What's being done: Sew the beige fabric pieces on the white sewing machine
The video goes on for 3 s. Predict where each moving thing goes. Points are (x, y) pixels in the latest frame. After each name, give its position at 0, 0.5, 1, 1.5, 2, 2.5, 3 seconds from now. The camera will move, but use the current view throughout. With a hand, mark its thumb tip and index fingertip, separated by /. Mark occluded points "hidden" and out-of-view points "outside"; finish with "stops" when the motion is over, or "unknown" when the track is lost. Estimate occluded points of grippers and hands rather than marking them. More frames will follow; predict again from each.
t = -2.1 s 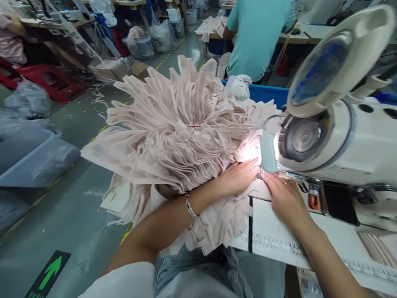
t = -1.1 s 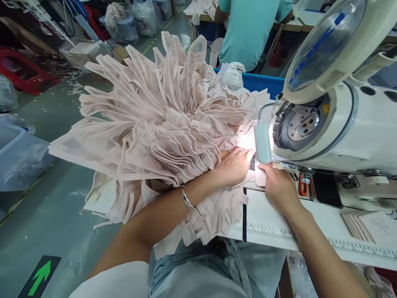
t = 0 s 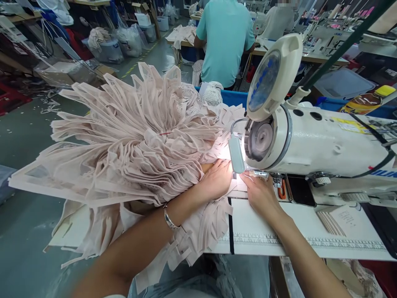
bundle of beige fabric pieces: (152, 147) (150, 146) (151, 147) (151, 150) (149, 154) (147, 153) (154, 155)
left hand: (230, 172)/(232, 171) (230, 172)/(233, 172) (220, 165)/(222, 163) (197, 197)/(204, 185) (202, 271)/(181, 267) (185, 264)/(177, 265) (207, 190)/(211, 187)
right hand: (252, 184)/(239, 175) (252, 183)/(239, 172) (246, 180)/(243, 178) (210, 184)/(204, 171) (232, 202)/(229, 201) (238, 193)/(240, 192) (238, 193)/(239, 182)

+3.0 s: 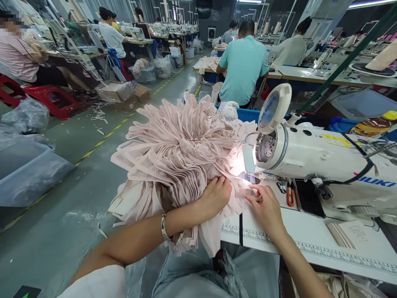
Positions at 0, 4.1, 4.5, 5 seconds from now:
small beige fabric tab: hidden hidden (344, 227) (297, 210)
left hand: (222, 188)/(225, 187) (236, 195)/(238, 194) (241, 194)/(244, 190) (242, 193)/(246, 191)
right hand: (249, 194)/(250, 185) (235, 182)/(229, 169) (338, 225)/(343, 230) (313, 207)/(312, 206)

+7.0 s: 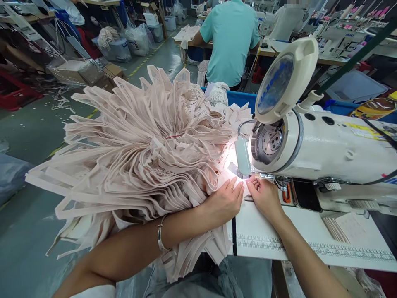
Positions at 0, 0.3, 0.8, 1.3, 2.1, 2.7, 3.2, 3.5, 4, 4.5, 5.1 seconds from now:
bundle of beige fabric pieces: (155, 153) (155, 154) (155, 153) (155, 152) (153, 151) (153, 149) (150, 149) stops
left hand: (238, 197)/(243, 186) (239, 195)/(244, 187) (238, 191)/(239, 193) (239, 189)/(240, 189) (236, 187)/(239, 186) (234, 183)/(234, 188) (233, 181)/(230, 184) unknown
right hand: (247, 180)/(250, 186) (251, 185)/(244, 184) (253, 188)/(241, 180) (261, 189)/(241, 177) (255, 185)/(241, 176) (257, 185)/(243, 179) (258, 187)/(242, 181) (260, 186)/(245, 180) (258, 188)/(244, 187) (255, 189)/(240, 189) (258, 188)/(241, 186)

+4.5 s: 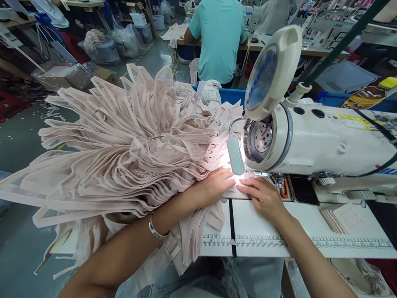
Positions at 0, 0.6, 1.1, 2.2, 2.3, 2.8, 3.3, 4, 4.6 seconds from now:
bundle of beige fabric pieces: (143, 151) (140, 151) (144, 151) (151, 152) (153, 151) (149, 151) (145, 149) stops
left hand: (227, 183)/(229, 190) (227, 183)/(233, 188) (233, 172)/(244, 172) (227, 171)/(230, 169) (226, 171)/(229, 168) (224, 172)/(225, 172) (232, 183)/(227, 192) (231, 190)/(227, 198) (224, 189)/(227, 191)
right hand: (252, 187)/(237, 188) (255, 186)/(238, 184) (253, 185)/(238, 178) (254, 181)/(242, 179) (254, 181)/(242, 178) (255, 184)/(239, 175) (255, 184)/(239, 173) (252, 183)/(240, 174) (251, 183)/(247, 176)

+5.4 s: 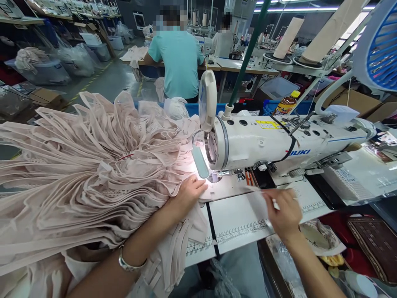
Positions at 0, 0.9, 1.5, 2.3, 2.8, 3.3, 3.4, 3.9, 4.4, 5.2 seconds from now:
bundle of beige fabric pieces: (112, 170) (120, 177) (120, 180) (120, 178) (118, 179) (116, 178) stops
small beige fabric tab: (259, 203) (220, 188) (217, 189) stops
left hand: (201, 187)/(207, 188) (204, 199)/(212, 190) (210, 199)/(215, 192) (210, 195)/(211, 199) (210, 192)/(212, 191) (209, 191)/(212, 190) (208, 191)/(211, 189) (207, 190)/(211, 188) (204, 186)/(206, 192) unknown
right hand: (265, 191)/(263, 195) (230, 189)/(227, 189) (219, 183)/(220, 187) (223, 188)/(211, 184) (226, 183)/(213, 179) (226, 183)/(213, 179) (225, 183)/(213, 179) (225, 182)/(213, 179) (227, 184)/(214, 181) (228, 183)/(215, 184)

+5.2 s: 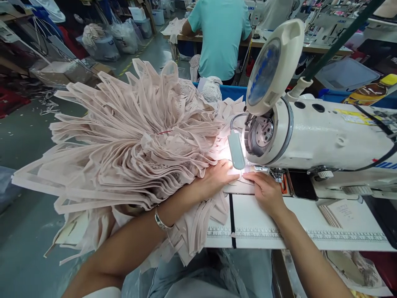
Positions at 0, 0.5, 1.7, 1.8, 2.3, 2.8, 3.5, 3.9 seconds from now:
right hand: (257, 179)/(242, 177) (254, 181)/(240, 182) (252, 181)/(237, 177) (252, 181)/(237, 175) (253, 181)/(237, 171) (252, 178)/(242, 170) (255, 181)/(239, 171) (252, 180)/(238, 170)

